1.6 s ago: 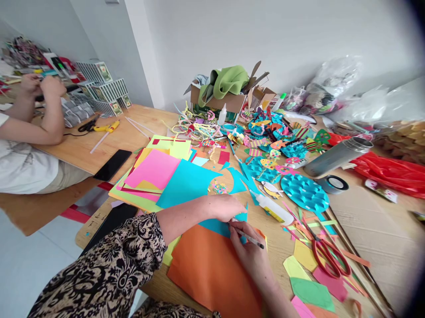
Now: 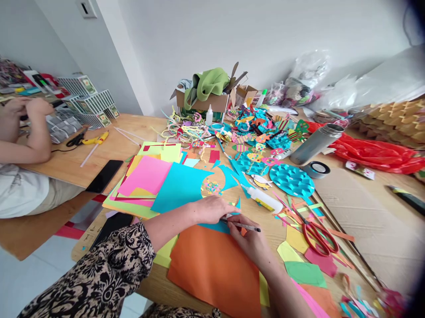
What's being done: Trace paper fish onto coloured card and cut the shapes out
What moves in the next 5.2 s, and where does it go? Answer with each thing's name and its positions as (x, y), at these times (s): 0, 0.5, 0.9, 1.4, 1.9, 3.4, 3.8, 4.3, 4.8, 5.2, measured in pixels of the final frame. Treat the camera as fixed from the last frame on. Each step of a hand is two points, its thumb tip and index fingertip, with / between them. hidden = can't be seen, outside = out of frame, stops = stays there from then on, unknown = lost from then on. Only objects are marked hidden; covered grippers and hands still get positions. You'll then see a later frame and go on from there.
clear pen with black end: (243, 225) (244, 225) (244, 225) (244, 225) (245, 226) (252, 226) (254, 227) stops
left hand: (222, 215)/(239, 213) (221, 215)/(240, 213) (221, 215)/(239, 214) (224, 217)/(239, 215) (223, 215)/(240, 213) (228, 218)/(238, 207) (226, 217)/(238, 204) stops
right hand: (230, 222)/(227, 225) (233, 222)/(228, 224) (235, 224)/(232, 228) (233, 224)/(230, 225) (232, 223)/(229, 227) (235, 224)/(234, 228) (235, 223)/(235, 229) stops

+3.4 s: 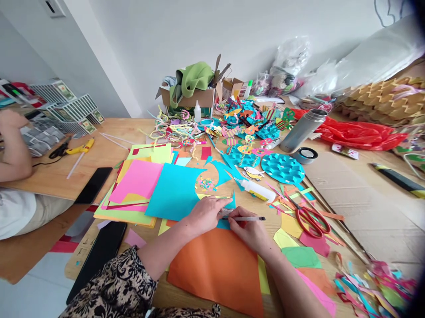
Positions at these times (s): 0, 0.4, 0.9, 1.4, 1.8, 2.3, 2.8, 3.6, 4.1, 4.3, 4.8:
clear pen with black end: (246, 218) (249, 219) (251, 220) (251, 219) (251, 219) (252, 220) (256, 219) (254, 222) (251, 223) stops

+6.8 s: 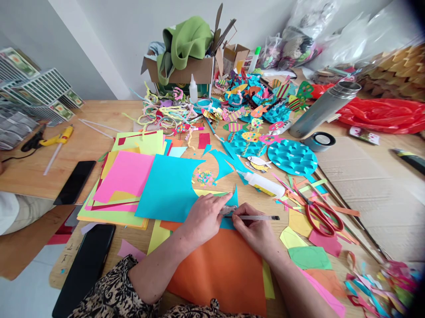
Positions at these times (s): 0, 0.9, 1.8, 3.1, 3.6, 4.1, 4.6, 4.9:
clear pen with black end: (256, 217) (261, 219) (262, 219) (257, 234) (259, 238) (259, 239) (262, 239) (264, 236)
pale paper fish template: (226, 211) (227, 211) (231, 210) (233, 209) stops
left hand: (220, 212)/(233, 193) (221, 212)/(234, 195) (223, 215)/(233, 212) (224, 215)/(233, 215) (226, 215)/(232, 214) stops
right hand: (233, 216)/(237, 222) (237, 215)/(240, 222) (239, 212)/(242, 220) (241, 222)/(237, 220) (242, 223)/(238, 221) (244, 222)/(240, 223) (245, 221)/(242, 224) (246, 219)/(243, 223)

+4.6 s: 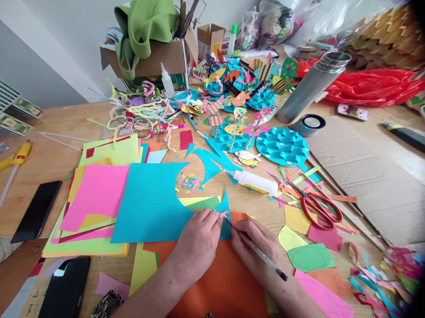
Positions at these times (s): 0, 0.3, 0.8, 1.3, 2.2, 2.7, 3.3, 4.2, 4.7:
clear pen with black end: (257, 251) (259, 248) (261, 247) (263, 241) (267, 232) (267, 231) (267, 230) stops
right hand: (236, 231)/(233, 235) (238, 228)/(235, 234) (239, 228)/(237, 235) (238, 227)/(238, 230) (238, 222)/(242, 228) (238, 220)/(242, 228) (238, 220)/(241, 227) (236, 218)/(237, 222) (236, 217)/(237, 223)

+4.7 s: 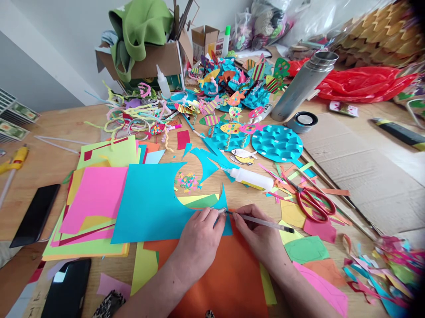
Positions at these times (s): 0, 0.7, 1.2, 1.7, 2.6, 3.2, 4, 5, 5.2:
clear pen with black end: (262, 222) (263, 221) (269, 238) (247, 236) (234, 236) (274, 243) (318, 220) (267, 265) (254, 251)
pale paper fish template: (221, 210) (222, 210) (222, 212) (209, 224) (204, 227) (232, 218) (276, 186) hidden hidden
left hand: (217, 225)/(225, 214) (217, 224)/(226, 214) (218, 224)/(224, 216) (188, 216)/(201, 211) (185, 225)/(197, 217) (190, 222)/(195, 216) (190, 220)/(194, 226) (184, 217)/(188, 211) (191, 223)/(193, 213)
right hand: (234, 214)/(235, 219) (236, 212)/(237, 216) (244, 217)/(237, 207) (232, 221)/(223, 215) (223, 221)/(216, 212) (245, 223)/(247, 207) (286, 197)/(282, 184) (249, 243)/(238, 232) (241, 236)/(234, 223)

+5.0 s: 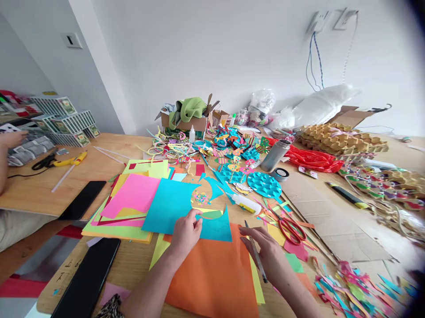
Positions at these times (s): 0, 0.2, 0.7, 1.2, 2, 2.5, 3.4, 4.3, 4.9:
clear pen with black end: (256, 254) (248, 247) (232, 220) (234, 221) (242, 216) (257, 236) (228, 182) (196, 164) (257, 208)
blue card sheet with curved cut-out: (178, 208) (178, 208) (178, 208) (180, 206) (189, 207) (208, 203) (154, 202) (147, 205) (168, 208)
left hand: (199, 219)/(202, 216) (203, 225)/(207, 217) (208, 229)/(211, 224) (210, 226)/(212, 223) (210, 258)/(233, 232) (189, 205)/(216, 212) (141, 200)/(139, 191) (141, 206)/(132, 198) (164, 206)/(163, 192)
right hand: (245, 236)/(237, 232) (239, 234)/(234, 228) (233, 214)/(221, 208) (229, 212)/(225, 216) (224, 202)/(220, 203) (234, 213)/(225, 212) (213, 178)/(209, 179) (180, 168)/(181, 166) (236, 194)/(231, 198)

